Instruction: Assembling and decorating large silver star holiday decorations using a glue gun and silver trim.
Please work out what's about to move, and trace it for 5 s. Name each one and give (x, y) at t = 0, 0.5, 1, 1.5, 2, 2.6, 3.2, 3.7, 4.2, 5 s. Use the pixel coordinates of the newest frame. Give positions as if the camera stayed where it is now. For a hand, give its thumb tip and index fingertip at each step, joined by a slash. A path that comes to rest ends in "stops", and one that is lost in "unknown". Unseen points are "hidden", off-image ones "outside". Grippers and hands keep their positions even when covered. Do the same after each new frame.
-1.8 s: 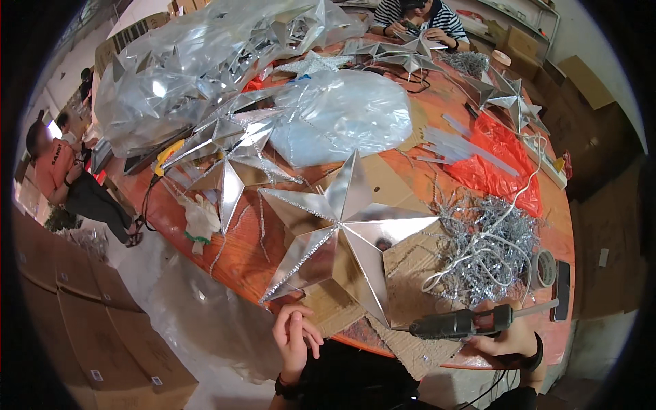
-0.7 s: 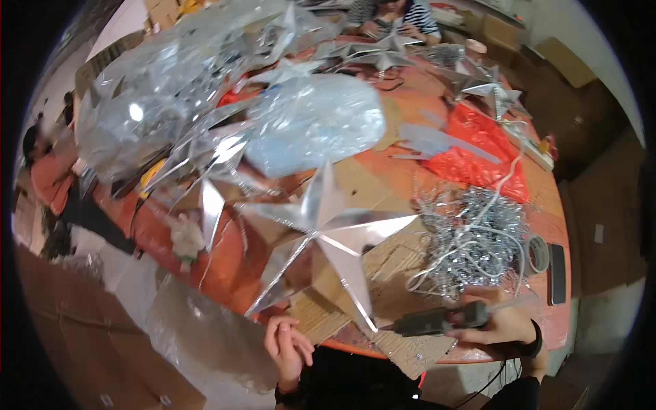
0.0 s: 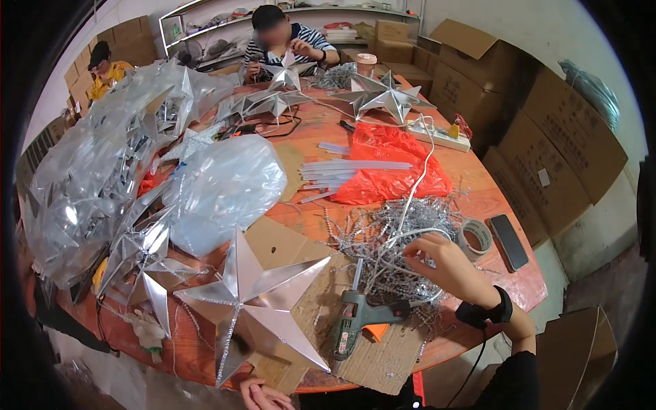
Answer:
silver trim strand: hidden (436, 228) (494, 200) outside outside outside (301, 402) (303, 397) outside (329, 405)
left hand: (250, 386)/(265, 381) (254, 385)/(268, 380) (258, 383)/(272, 377) outside outside outside outside outside outside (328, 408)/(319, 407)
right hand: (409, 265)/(409, 256) (429, 232)/(432, 224) (508, 200)/(506, 187) outside outside (390, 369)/(347, 369) (368, 369)/(355, 360) (367, 364)/(358, 359) (352, 397)/(334, 393) outside/(329, 406)

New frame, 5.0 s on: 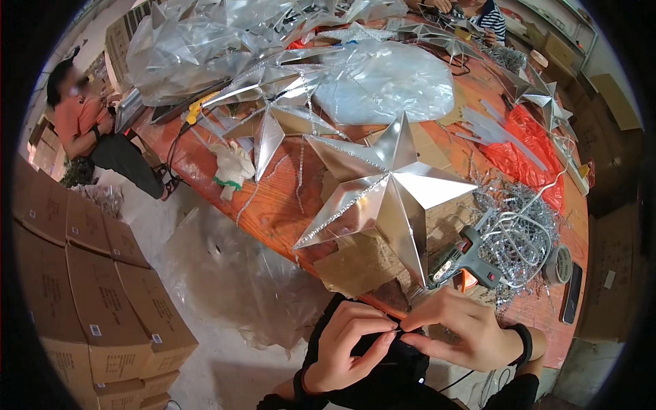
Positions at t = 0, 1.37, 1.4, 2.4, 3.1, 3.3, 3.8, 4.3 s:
silver trim strand: (402, 326) (416, 320) (416, 321) (426, 322) (429, 325) (438, 324) (414, 266) (416, 259)
left hand: (388, 331)/(388, 324) (366, 328)/(370, 310) (366, 328)/(370, 310) (374, 330)/(370, 307) (374, 333)/(387, 312) (407, 356)/(421, 323) (405, 343)/(408, 347) (422, 373)/(433, 358)
right hand: (411, 346)/(411, 325) (450, 337)/(452, 327) (452, 336)/(454, 327) (458, 339)/(465, 326) (460, 339)/(465, 330) (449, 332)/(450, 313) (433, 219)/(427, 195) (410, 196)/(407, 179)

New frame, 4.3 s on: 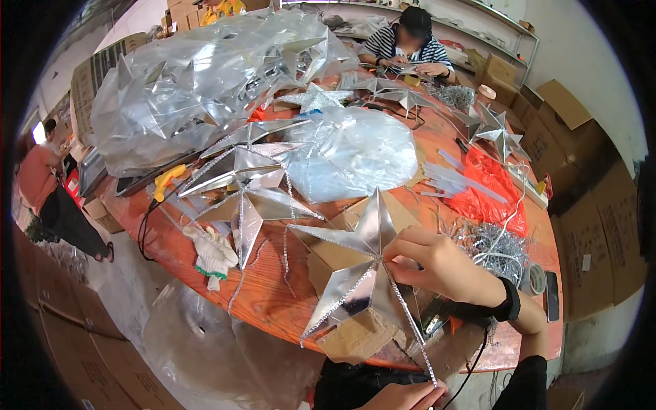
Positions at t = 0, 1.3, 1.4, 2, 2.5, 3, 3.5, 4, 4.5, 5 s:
left hand: (438, 405)/(443, 391) (443, 387)/(446, 385) (443, 387)/(446, 385) (452, 388)/(457, 386) (454, 385)/(456, 384) (446, 381)/(449, 381) (437, 379)/(442, 378) (435, 376)/(439, 379) (427, 374)/(434, 378) (394, 391)/(393, 387)
right hand: (398, 271)/(394, 259) (403, 273)/(397, 260) (403, 274)/(397, 260) (404, 277)/(393, 262) (405, 275)/(393, 261) (405, 276)/(392, 260) (408, 277)/(392, 259) (406, 278)/(393, 260) (403, 277)/(394, 261) (445, 260)/(443, 242)

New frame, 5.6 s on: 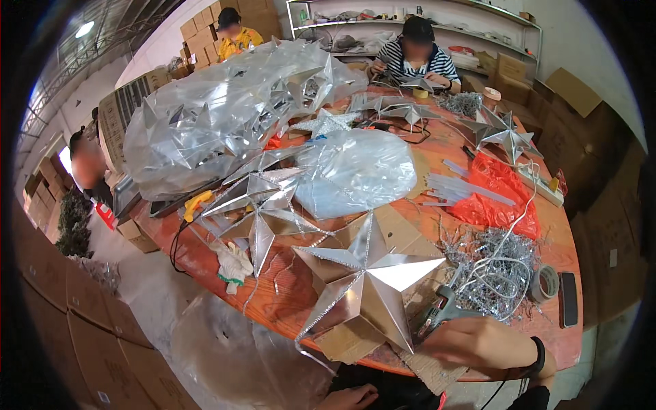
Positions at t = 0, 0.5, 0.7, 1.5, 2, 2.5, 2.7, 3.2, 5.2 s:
dark green hot glue gun: (442, 307) (442, 307) (442, 307) (438, 311) (488, 286) (437, 265) (433, 271) (432, 268) (457, 302)
left hand: (376, 397)/(372, 393) (362, 377)/(373, 378) (360, 370)/(370, 373) (359, 369)/(367, 371) (357, 370)/(367, 370) (363, 372)/(375, 368) stops
right hand: (442, 355)/(436, 340) (478, 295)/(485, 296) (473, 294)/(486, 299) (451, 333)/(459, 308) (490, 313)/(504, 277) (436, 297)/(437, 279) (431, 298)/(435, 278) (430, 295)/(434, 278) (459, 326)/(464, 303)

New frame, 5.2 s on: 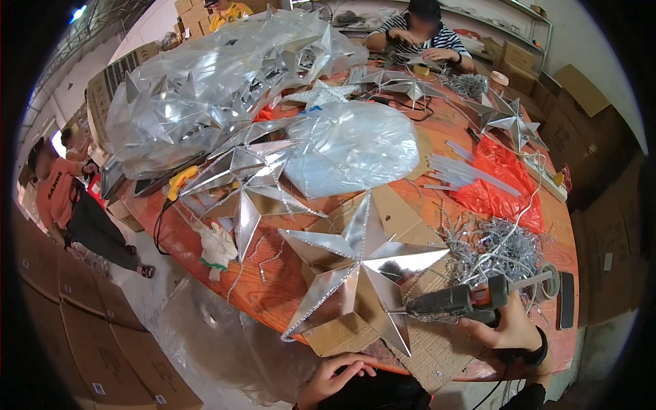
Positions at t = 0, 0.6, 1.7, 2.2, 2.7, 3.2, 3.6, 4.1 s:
dark green hot glue gun: (461, 300) (481, 336) (481, 337) (451, 307) (447, 312) stops
silver trim strand: hidden hidden hidden hidden hidden (464, 261) (516, 236) (544, 341)
left hand: (359, 364)/(371, 359) (359, 362)/(370, 358) (357, 362)/(368, 358) (353, 362)/(363, 359) (356, 362)/(368, 358) (357, 362)/(369, 358) (357, 363)/(369, 358) (359, 388)/(366, 387)
right hand: (462, 327)/(469, 302) (476, 361)/(483, 337) (479, 361)/(481, 340) (460, 319)/(466, 305) (471, 270)/(475, 264) (469, 265)/(476, 260) (528, 232)/(531, 228) (543, 349)/(548, 335)

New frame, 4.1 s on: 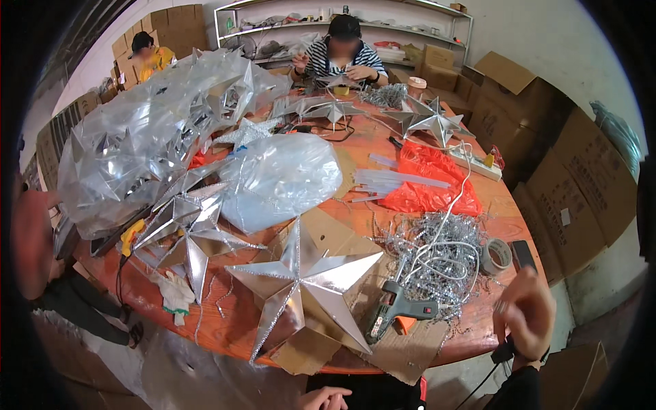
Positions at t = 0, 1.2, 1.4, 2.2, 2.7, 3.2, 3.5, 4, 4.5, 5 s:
silver trim strand: (496, 307) (358, 394) (355, 383) (351, 397) (354, 393) (351, 394) (351, 395) (352, 396) (354, 395) hidden
left hand: (341, 396)/(348, 394) outside (331, 404)/(335, 408) outside/(340, 379) (352, 395)/(358, 394) (353, 395)/(354, 386) (350, 396)/(349, 391) (349, 397)/(349, 394) (351, 396)/(348, 390) (358, 392)/(356, 389)
right hand: (497, 315)/(497, 301) (389, 376)/(369, 372) (395, 358)/(376, 351) (393, 405)/(380, 405) (385, 385)/(361, 387) (376, 393)/(364, 390) (373, 396)/(363, 388) (370, 398)/(364, 388) (372, 398)/(366, 389) (371, 392)/(365, 385)

